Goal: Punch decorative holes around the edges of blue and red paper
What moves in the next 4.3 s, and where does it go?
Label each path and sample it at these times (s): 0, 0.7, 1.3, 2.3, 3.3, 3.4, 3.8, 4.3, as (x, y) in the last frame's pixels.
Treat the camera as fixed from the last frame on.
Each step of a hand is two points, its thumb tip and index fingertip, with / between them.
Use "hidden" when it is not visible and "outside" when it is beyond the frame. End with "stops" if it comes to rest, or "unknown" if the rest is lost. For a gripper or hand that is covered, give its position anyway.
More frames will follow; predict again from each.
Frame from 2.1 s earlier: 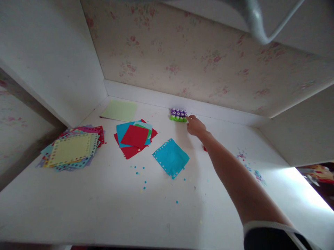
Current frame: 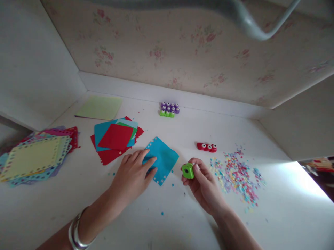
green craft punch: (188, 171) (183, 164) (180, 166) (179, 169) stops
left hand: (154, 166)/(156, 158) (162, 175)/(167, 170) (162, 173)/(166, 168) (156, 167)/(156, 150) (156, 162)/(155, 161) stops
right hand: (195, 164)/(190, 164) (185, 171)/(181, 163) (184, 171)/(178, 164) (181, 174)/(177, 167) (183, 174)/(180, 165) (183, 174)/(180, 165) (182, 176)/(179, 167) (182, 176)/(179, 168)

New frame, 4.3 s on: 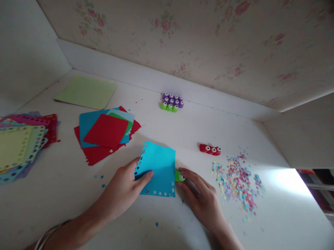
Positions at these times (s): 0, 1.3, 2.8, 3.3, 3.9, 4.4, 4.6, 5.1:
blue paper with punched edges: (157, 169) (158, 170) (153, 168) (154, 169) (153, 168) (152, 165) stops
green craft punch: (180, 176) (174, 179) hidden hidden (174, 186) (191, 171) (199, 166) (203, 166)
left hand: (154, 169)/(153, 162) (157, 182)/(162, 165) (173, 194)/(179, 181) (170, 189)/(178, 183) (164, 188)/(167, 172) (161, 184)/(164, 171) stops
right hand: (183, 184)/(180, 175) (183, 189)/(176, 186) (177, 192)/(171, 193) (175, 190)/(169, 187) (175, 191)/(172, 182) (196, 176)/(194, 168) (205, 171)/(202, 162) (202, 168)/(202, 161)

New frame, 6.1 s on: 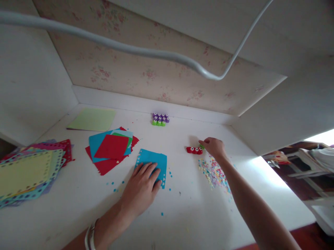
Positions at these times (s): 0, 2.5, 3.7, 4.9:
green craft punch: (163, 124) (163, 124) (170, 166) (169, 165)
right hand: (200, 141)/(203, 145) (169, 126)/(165, 121) (171, 168)/(169, 162) (170, 168)/(169, 162)

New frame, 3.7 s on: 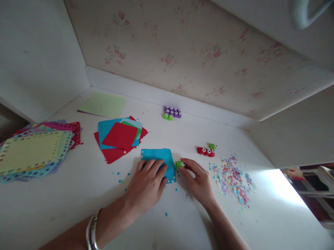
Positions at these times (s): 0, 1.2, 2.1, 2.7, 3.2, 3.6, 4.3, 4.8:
left hand: (167, 178)/(169, 168) (170, 183)/(170, 168) (167, 179)/(168, 180) (165, 184)/(170, 179) (166, 184)/(171, 180) (167, 185)/(171, 181) stops

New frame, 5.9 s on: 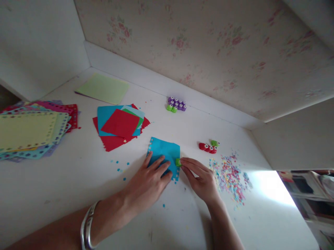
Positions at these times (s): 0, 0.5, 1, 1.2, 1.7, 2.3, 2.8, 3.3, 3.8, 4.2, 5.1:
blue paper with punched edges: (164, 158) (163, 159) (163, 159) (163, 159) (164, 160) (163, 160) (163, 159) (163, 159) (163, 159) (163, 159) (163, 167)
green craft punch: (178, 162) (178, 162) (179, 162) (178, 162) (185, 164) (196, 175) (223, 142) (213, 142) hidden hidden (215, 143)
green craft punch: (174, 110) (174, 110) (174, 110) (174, 110) (174, 110) (174, 110) (174, 110) (174, 110) (174, 110) (174, 111) (184, 159)
left hand: (169, 180)/(172, 176) (170, 181)/(172, 178) (170, 181)/(172, 178) (171, 181)/(172, 177) (173, 179)/(176, 174) (172, 179)/(175, 174) (171, 179)/(174, 174) (171, 178)/(174, 173) (171, 179)/(174, 173) (167, 169)/(170, 165) (160, 160)/(165, 149)
right hand: (185, 168)/(179, 163) (185, 168)/(179, 162) (186, 168)/(181, 161) (184, 169)/(179, 162) (184, 167)/(179, 163) (192, 176)/(190, 170) (222, 144)/(219, 140) (215, 142)/(211, 140) (194, 123)/(191, 119) (177, 113)/(171, 108) (188, 163)/(186, 157)

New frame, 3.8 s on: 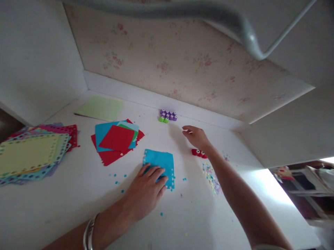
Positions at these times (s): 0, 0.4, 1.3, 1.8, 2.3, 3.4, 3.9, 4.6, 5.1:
blue paper with punched edges: (159, 168) (159, 168) (159, 175) stops
green craft punch: (166, 120) (166, 122) (177, 166) (181, 165) (180, 165) (177, 170) stops
left hand: (166, 186)/(169, 181) (162, 177)/(165, 172) (155, 169)/(159, 158) (160, 166)/(155, 152) (160, 166)/(155, 153) stops
right hand: (185, 131)/(182, 128) (169, 123)/(163, 120) (181, 169)/(179, 163) (185, 168)/(183, 164) (184, 169)/(182, 164) (181, 173)/(177, 169) (182, 171)/(178, 167) stops

